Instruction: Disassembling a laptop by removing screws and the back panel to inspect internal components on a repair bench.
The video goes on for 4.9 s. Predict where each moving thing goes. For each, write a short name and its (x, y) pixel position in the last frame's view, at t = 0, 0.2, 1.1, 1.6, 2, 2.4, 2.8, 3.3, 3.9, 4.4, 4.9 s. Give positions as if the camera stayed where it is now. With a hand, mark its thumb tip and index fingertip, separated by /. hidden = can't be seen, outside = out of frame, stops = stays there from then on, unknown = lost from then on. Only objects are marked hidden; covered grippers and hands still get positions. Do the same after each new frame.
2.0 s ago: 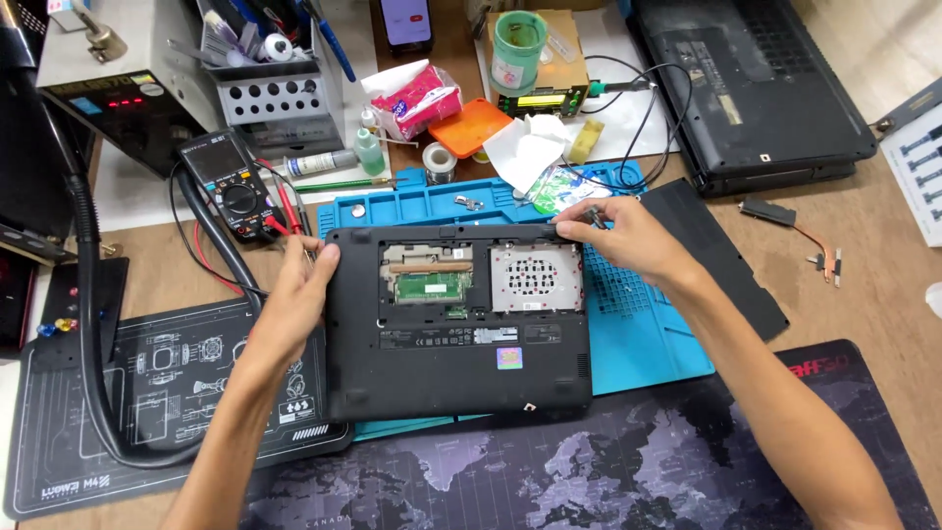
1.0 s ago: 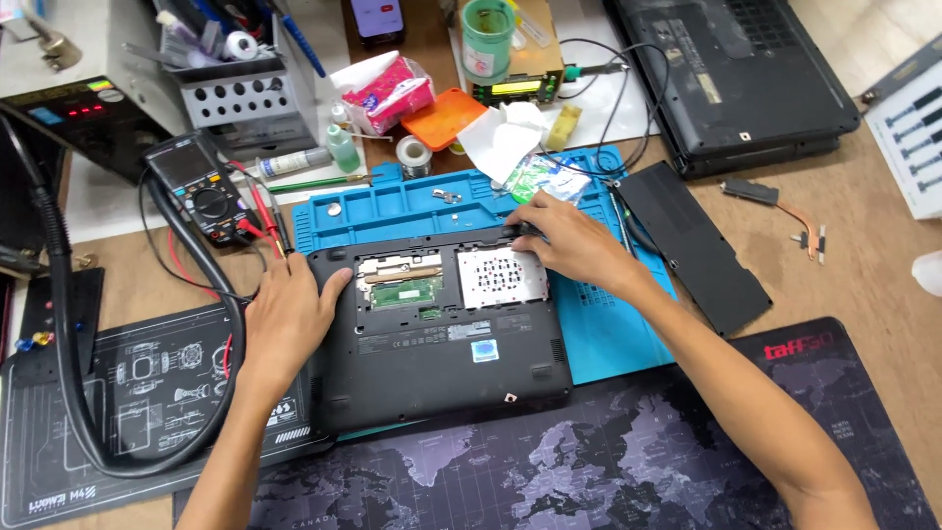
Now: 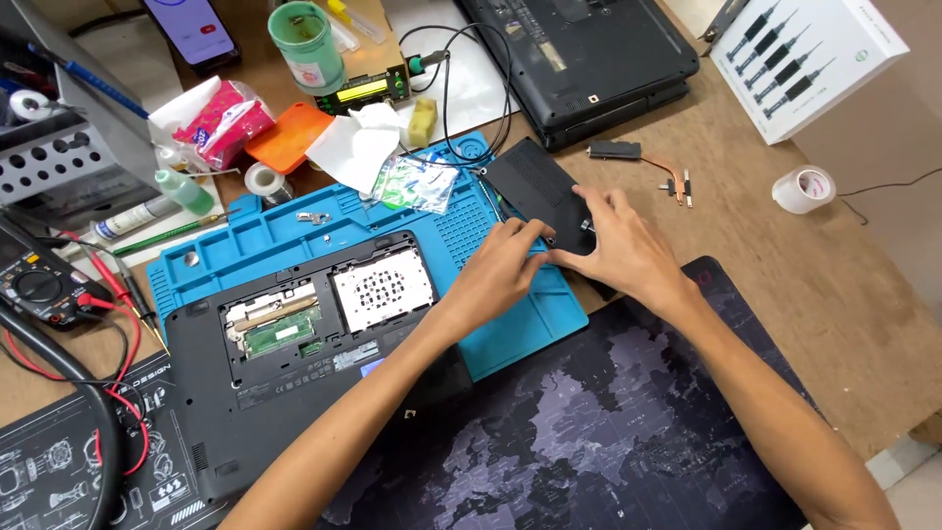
black laptop access panel: (556, 206) (555, 202) (284, 287) (313, 309) (319, 309) (318, 314) (330, 309) (335, 309) stops
black precision screwdriver with silver cap: (587, 225) (589, 222) (414, 229) (419, 239) (428, 239) hidden hidden hidden (448, 285) (439, 291) (439, 285)
left hand: (543, 254)/(548, 235) (530, 235)/(523, 196) (192, 318)/(168, 255) (235, 350)/(222, 303) (233, 349)/(221, 302) (234, 369)/(217, 313) (249, 359)/(230, 302) (256, 364)/(225, 305) (256, 361)/(222, 323) (255, 355)/(231, 320) (246, 354)/(241, 332)
right hand: (547, 258)/(575, 192) (546, 252)/(579, 192) (379, 257)/(375, 214) (397, 268)/(383, 228) (411, 280)/(394, 232) (422, 275)/(403, 244) (414, 278)/(401, 236) (414, 279)/(399, 240) (433, 293)/(422, 274) (425, 294)/(421, 278) (424, 292)/(420, 275)

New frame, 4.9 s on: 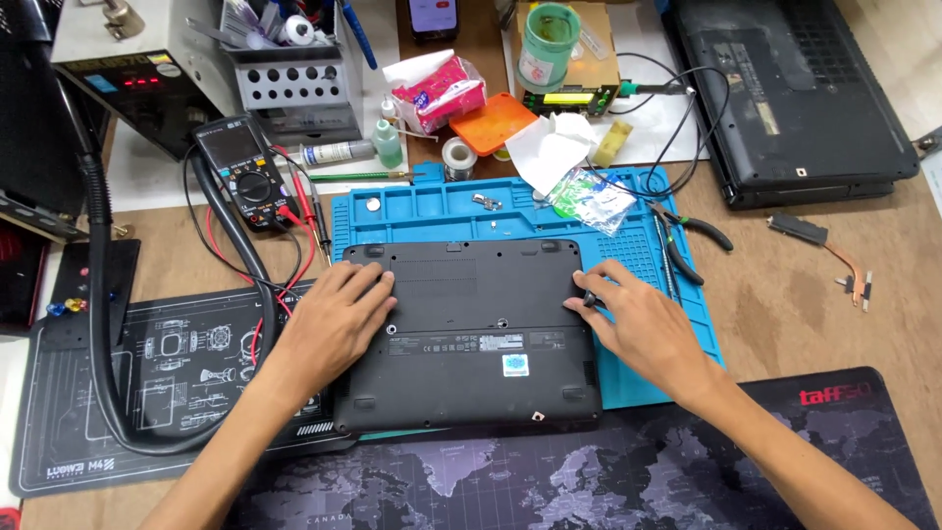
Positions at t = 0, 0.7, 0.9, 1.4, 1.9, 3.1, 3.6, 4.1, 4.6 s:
black laptop access panel: (481, 291) (467, 293) (461, 292) (480, 284) (472, 289) (491, 287) stops
black precision screwdriver with silver cap: (592, 300) (498, 280) (488, 284) (497, 323) (564, 288) (684, 198) (730, 180) (711, 185) (705, 181)
left hand: (394, 302)/(394, 281) (443, 279)/(444, 255) (435, 281)/(440, 256) (467, 317)/(473, 272) (520, 296)/(531, 259) (598, 290)/(600, 286) (602, 293)/(617, 289) (600, 287)/(612, 277) (621, 278)/(617, 268)
right hand: (577, 303)/(572, 285) (488, 278)/(482, 258) (479, 279)/(475, 260) (495, 314)/(490, 283) (556, 283)/(554, 261) (675, 210)/(669, 225) (712, 194)/(705, 203) (697, 200)/(693, 208) (691, 193)/(685, 192)

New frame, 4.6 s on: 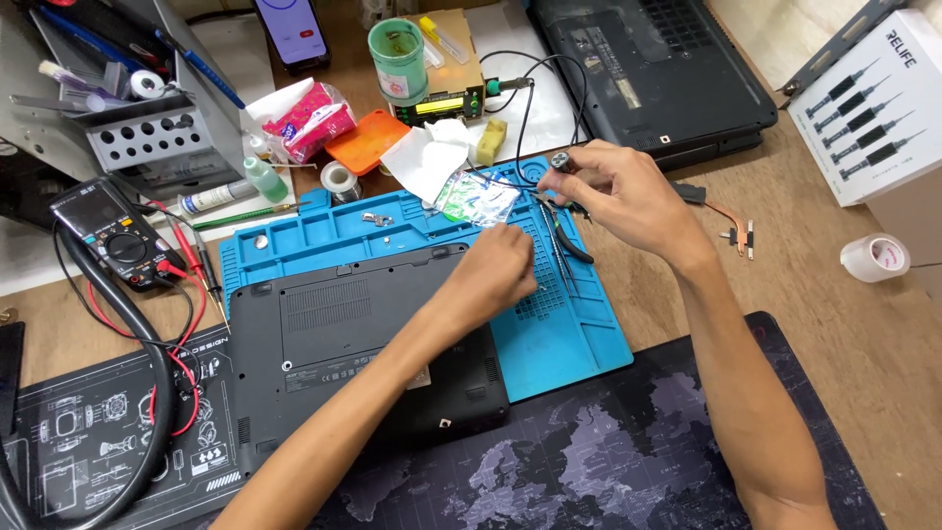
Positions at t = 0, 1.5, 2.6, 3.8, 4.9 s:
black laptop with hologram sticker: (365, 355) (365, 355) (370, 350) (302, 349) (268, 355)
black laptop access panel: (369, 309) (369, 309) (369, 309) (353, 303) (316, 304)
black precision screwdriver with silver cap: (561, 166) (474, 215) (470, 226) (462, 299) (363, 299)
tiny screw: hidden (423, 249) (425, 259) (387, 303) (330, 268)
left hand: (528, 269)/(523, 260) (395, 216)/(387, 181) (382, 232)/(370, 265) (352, 258)/(297, 271) (263, 212)/(282, 282)
right hand: (548, 180)/(548, 179) (488, 199)/(487, 194) (484, 209)/(485, 206) (496, 291)/(538, 317) (369, 325)/(386, 341)

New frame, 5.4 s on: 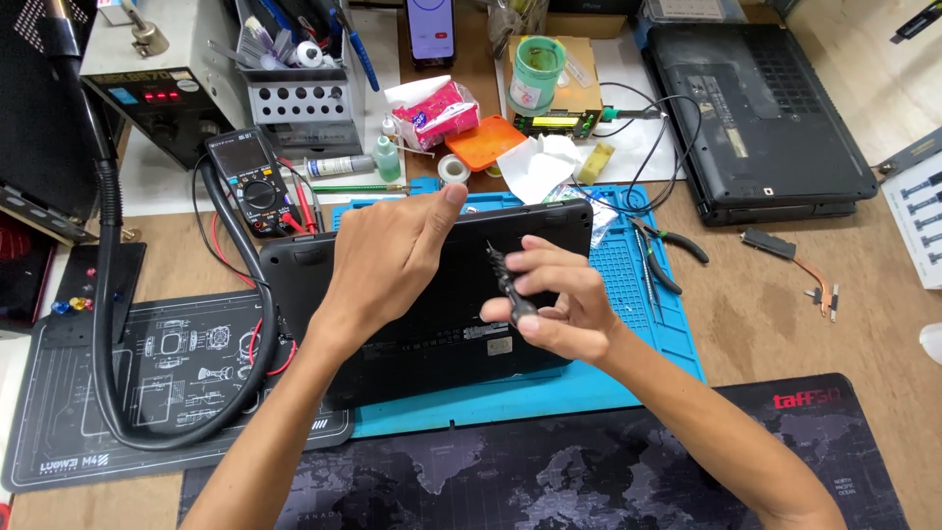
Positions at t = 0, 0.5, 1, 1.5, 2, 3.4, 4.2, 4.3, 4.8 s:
black precision screwdriver with silver cap: (509, 286) (508, 274) (533, 247) (634, 215) (673, 262) (695, 278) (677, 282) (683, 281) (631, 270)
tiny screw: hidden hidden hidden hidden hidden hidden (619, 295) (636, 294) (584, 284)
left hand: (453, 185)/(431, 252) (453, 185)/(427, 248) (465, 182)/(442, 222) (458, 219)/(449, 229) (554, 269)/(554, 255) (604, 289)/(606, 289) (619, 305)/(621, 300) (628, 298)/(632, 296) (576, 292)/(589, 294)
right hand: (493, 309)/(523, 323) (508, 296)/(516, 306) (525, 253)/(539, 262) (656, 198)/(686, 188) (690, 248)/(710, 240) (718, 268)/(741, 266) (700, 274)/(722, 272) (710, 276)/(737, 275) (663, 263)/(693, 262)

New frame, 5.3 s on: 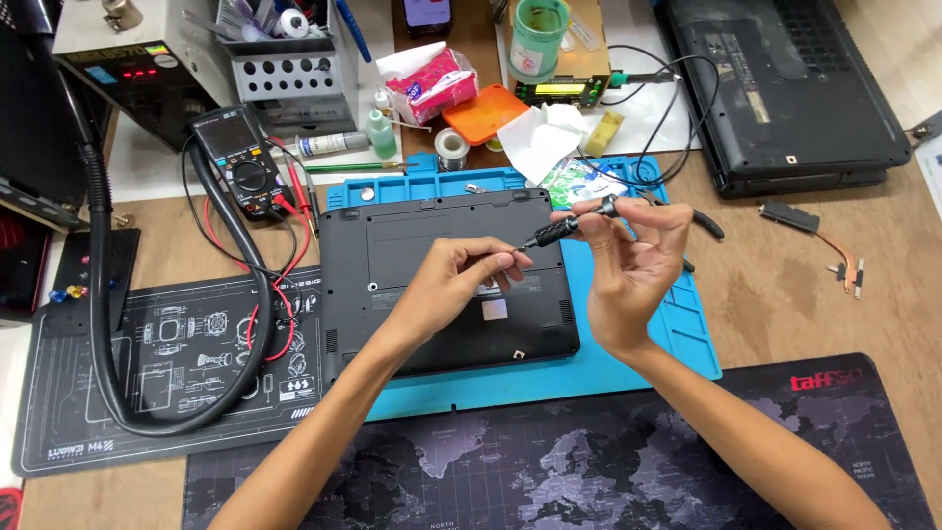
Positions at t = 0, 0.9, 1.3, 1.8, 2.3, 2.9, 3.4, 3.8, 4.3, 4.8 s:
black laptop with hologram sticker: (447, 283) (451, 284) (455, 278) (446, 276) (432, 277) (439, 284) (470, 247) (478, 309) (473, 334) (479, 344)
black laptop access panel: (449, 240) (449, 240) (466, 240) (462, 234) (471, 239) (497, 256) (521, 229) (536, 297) (528, 335) (531, 344)
black precision screwdriver with silver cap: (562, 228) (571, 232) (562, 238) (563, 211) (550, 159) (561, 180) (572, 169) (591, 250) (599, 287) (588, 226)
tiny screw: (518, 250) (533, 266) (529, 279) (580, 267) hidden hidden hidden hidden hidden hidden
left hand: (514, 257)/(528, 266) (317, 266)/(313, 247) (334, 250)/(322, 246) (352, 279)/(324, 219) (316, 277)/(309, 168) (318, 326)/(326, 239) (347, 293)/(329, 253) (353, 264)/(344, 230) (382, 269)/(370, 221) (390, 261)/(374, 252)
right hand: (595, 211)/(624, 206) (584, 211)/(586, 205) (572, 215)/(572, 208) (554, 179)/(541, 180) (494, 208)/(506, 169) (516, 218)/(534, 201) (529, 185)/(537, 187) (554, 265)/(566, 259) (566, 310)/(586, 306) (579, 241)/(586, 223)

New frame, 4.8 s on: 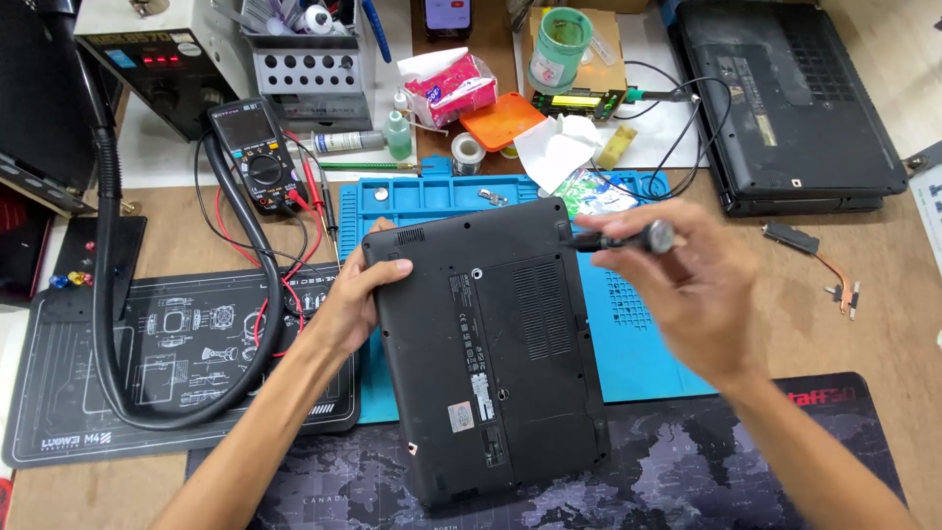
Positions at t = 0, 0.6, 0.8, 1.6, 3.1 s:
black laptop with hologram sticker: (489, 349) (485, 353) (486, 352) (485, 353) (485, 375)
black laptop access panel: (543, 350) (540, 363) (541, 364) (541, 364) (533, 378)
black precision screwdriver with silver cap: (615, 238) (501, 274) (492, 279) (487, 276) (486, 270)
left hand: (408, 263)/(390, 253) (413, 265)/(419, 235) (410, 268)/(415, 238) (412, 266)/(418, 232) (432, 285)/(410, 267)
right hand: (605, 253)/(614, 236) (493, 286)/(519, 274) (485, 288)/(498, 282) (481, 280)/(493, 276) (475, 287)/(498, 255)

